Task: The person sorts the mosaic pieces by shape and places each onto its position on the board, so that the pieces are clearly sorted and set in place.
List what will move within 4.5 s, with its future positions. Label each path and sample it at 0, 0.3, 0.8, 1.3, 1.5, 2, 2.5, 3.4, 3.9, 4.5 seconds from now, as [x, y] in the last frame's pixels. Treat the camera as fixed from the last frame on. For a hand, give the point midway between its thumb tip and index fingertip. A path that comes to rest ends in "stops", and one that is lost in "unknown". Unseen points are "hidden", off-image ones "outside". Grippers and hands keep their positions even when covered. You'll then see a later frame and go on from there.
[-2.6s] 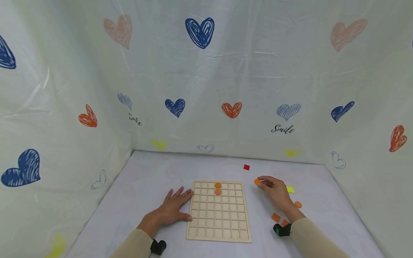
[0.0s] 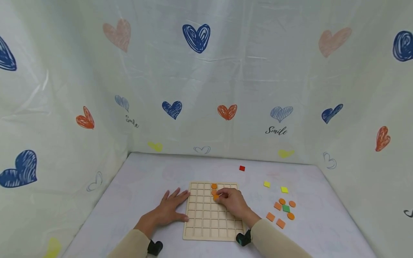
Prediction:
right hand: [214, 200] [213, 201] [213, 201] [211, 201] [211, 202] [214, 200] [215, 198] [225, 189] [237, 187] [267, 186]

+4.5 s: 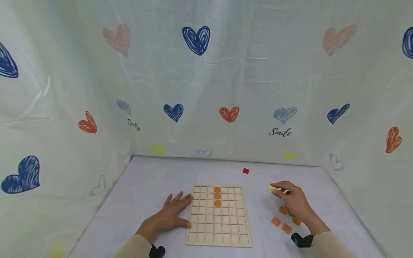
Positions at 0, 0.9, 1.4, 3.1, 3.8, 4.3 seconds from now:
pale orange round mosaic piece: [298, 208] [298, 208] [298, 207] [284, 193] [270, 189] [263, 190]
right hand: [271, 189] [300, 207] [299, 209] [285, 195] [270, 192] [263, 192]

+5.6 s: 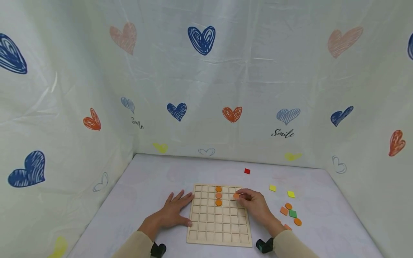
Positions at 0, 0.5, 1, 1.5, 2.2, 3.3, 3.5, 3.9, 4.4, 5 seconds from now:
pale orange round mosaic piece: [237, 196] [226, 202] [220, 208] stops
right hand: [235, 199] [225, 204] [218, 210] [217, 212] [217, 212] [217, 211] [218, 209] [221, 205] [239, 201] [273, 203]

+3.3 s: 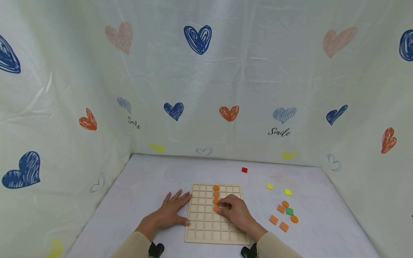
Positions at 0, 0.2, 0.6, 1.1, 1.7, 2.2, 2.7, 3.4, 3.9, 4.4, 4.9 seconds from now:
bright orange round mosaic piece: [294, 219] [294, 219] [294, 219] [294, 219] [294, 219] [294, 219] [294, 219] [293, 219] [292, 220] [293, 215] [286, 210]
right hand: [215, 210] [216, 208] [219, 204] [236, 199] [270, 201] [287, 211] [293, 221] [294, 223] [293, 223] [293, 217] [287, 212]

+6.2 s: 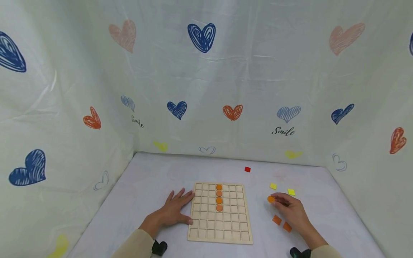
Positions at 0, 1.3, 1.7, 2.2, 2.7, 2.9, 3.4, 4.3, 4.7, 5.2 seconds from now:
bright orange round mosaic piece: [271, 199] [248, 195] [239, 196] [229, 202] [222, 211] [221, 213] [219, 215] stops
right hand: [271, 201] [247, 196] [238, 199] [227, 205] [220, 214] [218, 215] [217, 218] [216, 217] [216, 218] [224, 208]

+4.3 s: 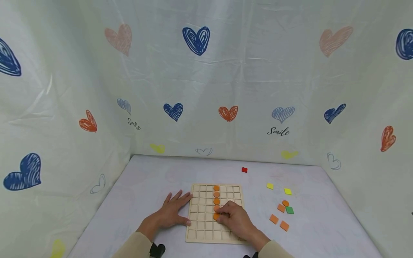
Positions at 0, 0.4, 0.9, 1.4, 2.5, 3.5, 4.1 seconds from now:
right hand: [214, 218] [214, 218] [221, 209] [254, 195] [286, 201] stops

